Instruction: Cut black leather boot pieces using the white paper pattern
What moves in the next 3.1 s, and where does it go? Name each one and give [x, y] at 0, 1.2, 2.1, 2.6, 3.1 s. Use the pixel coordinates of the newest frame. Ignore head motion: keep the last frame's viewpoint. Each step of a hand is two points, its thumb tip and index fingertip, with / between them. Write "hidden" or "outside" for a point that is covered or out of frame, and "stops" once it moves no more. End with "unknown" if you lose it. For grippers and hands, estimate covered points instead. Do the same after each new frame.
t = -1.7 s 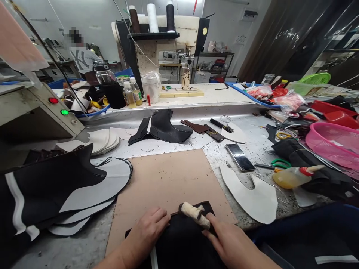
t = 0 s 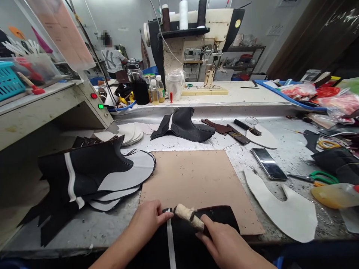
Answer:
small hammer with cloth-wrapped head: [189, 217] [189, 211] [180, 212] [176, 208] [168, 212]
black leather boot piece with white strip: [185, 242] [182, 244] [180, 245] [179, 247] [180, 249]
left hand: [168, 214]/[161, 217] [167, 224]/[170, 222] [162, 223]/[166, 223] [162, 223]/[162, 223] [162, 223]/[155, 229]
right hand: [203, 235]/[201, 234] [183, 219]/[176, 212] [182, 222]/[178, 223] [171, 216]/[167, 215] [173, 219]/[170, 222]

